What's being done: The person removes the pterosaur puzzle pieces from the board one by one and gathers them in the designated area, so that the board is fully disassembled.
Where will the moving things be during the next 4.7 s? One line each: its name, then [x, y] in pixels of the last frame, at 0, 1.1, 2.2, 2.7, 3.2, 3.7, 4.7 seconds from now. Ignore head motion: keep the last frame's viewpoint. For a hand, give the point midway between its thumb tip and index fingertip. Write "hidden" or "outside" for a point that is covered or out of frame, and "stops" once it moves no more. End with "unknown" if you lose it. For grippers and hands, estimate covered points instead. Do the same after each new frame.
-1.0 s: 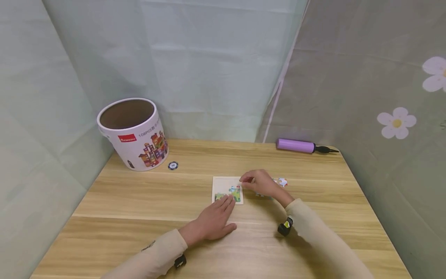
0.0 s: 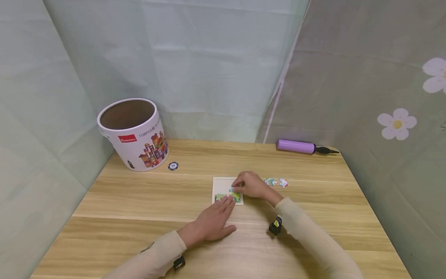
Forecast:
blue-green puzzle piece with red mark: [233, 190] [234, 191] [261, 188] [279, 192] [286, 195] [286, 196] hidden
right hand: [225, 189] [225, 188] [253, 184] [272, 188] [279, 191] [278, 192] [250, 184]

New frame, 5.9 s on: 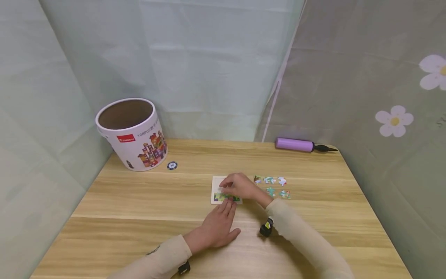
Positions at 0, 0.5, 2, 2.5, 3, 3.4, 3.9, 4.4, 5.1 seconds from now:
green puzzle piece with dark corner: [218, 197] [218, 196] [226, 192] [249, 192] [261, 199] [262, 204] stops
right hand: [213, 190] [210, 192] [217, 185] [241, 186] [255, 194] [254, 200] [252, 201] [249, 195] [222, 191]

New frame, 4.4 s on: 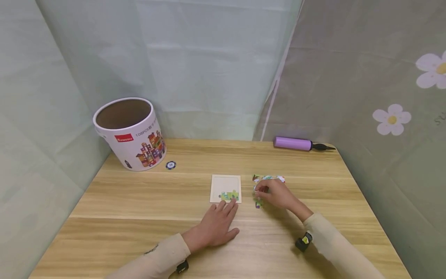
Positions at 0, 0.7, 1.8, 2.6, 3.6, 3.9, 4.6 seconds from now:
light green edge puzzle piece: [226, 196] [226, 196] [226, 197] [226, 197] [244, 192] [253, 194] [265, 197]
left hand: [231, 218] [231, 219] [230, 218] [231, 218] [231, 219] [232, 218] [220, 211]
right hand: [248, 194] [221, 191] [215, 196] [216, 195] [235, 188] [244, 190] [257, 193]

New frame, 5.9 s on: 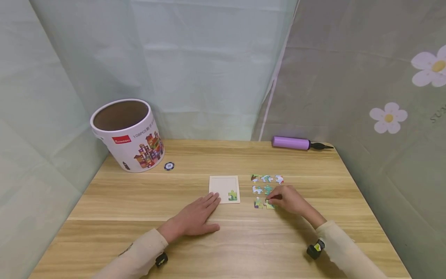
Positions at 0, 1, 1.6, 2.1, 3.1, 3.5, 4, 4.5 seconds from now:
green and yellow corner puzzle piece: [233, 196] [233, 196] [233, 196] [232, 196] [240, 192] [260, 194] [277, 199] [286, 205]
right hand: [260, 202] [236, 189] [225, 192] [224, 194] [233, 188] [253, 190] [272, 195] [279, 201]

